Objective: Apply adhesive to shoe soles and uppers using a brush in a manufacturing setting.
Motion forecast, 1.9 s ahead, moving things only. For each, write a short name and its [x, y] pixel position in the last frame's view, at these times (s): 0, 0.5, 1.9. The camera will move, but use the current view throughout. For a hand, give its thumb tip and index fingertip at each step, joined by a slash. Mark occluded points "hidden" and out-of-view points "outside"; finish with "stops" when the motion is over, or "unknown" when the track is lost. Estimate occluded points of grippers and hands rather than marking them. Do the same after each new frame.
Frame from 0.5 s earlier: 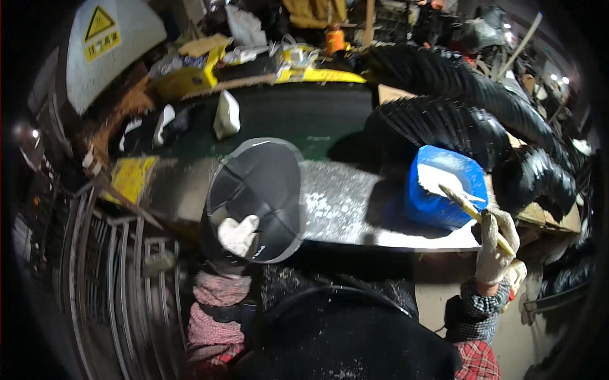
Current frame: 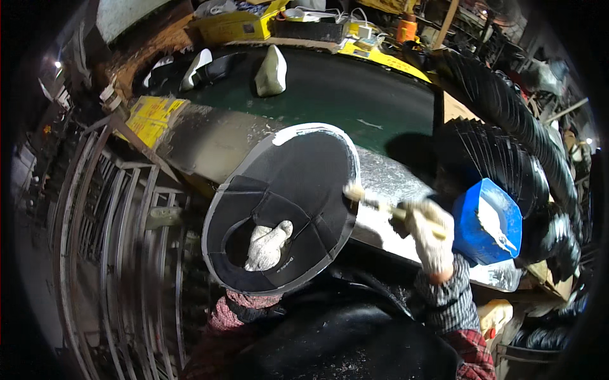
black fabric shoe upper: [284, 209] [349, 189] [282, 90]
wooden-handled glue brush: [390, 208] [322, 308] [408, 240]
left hand: [296, 235]/[295, 240] [291, 241]/[295, 237] [228, 223]/[239, 216]
right hand: [413, 202]/[407, 197] [318, 318]/[323, 295] [425, 242]/[422, 235]

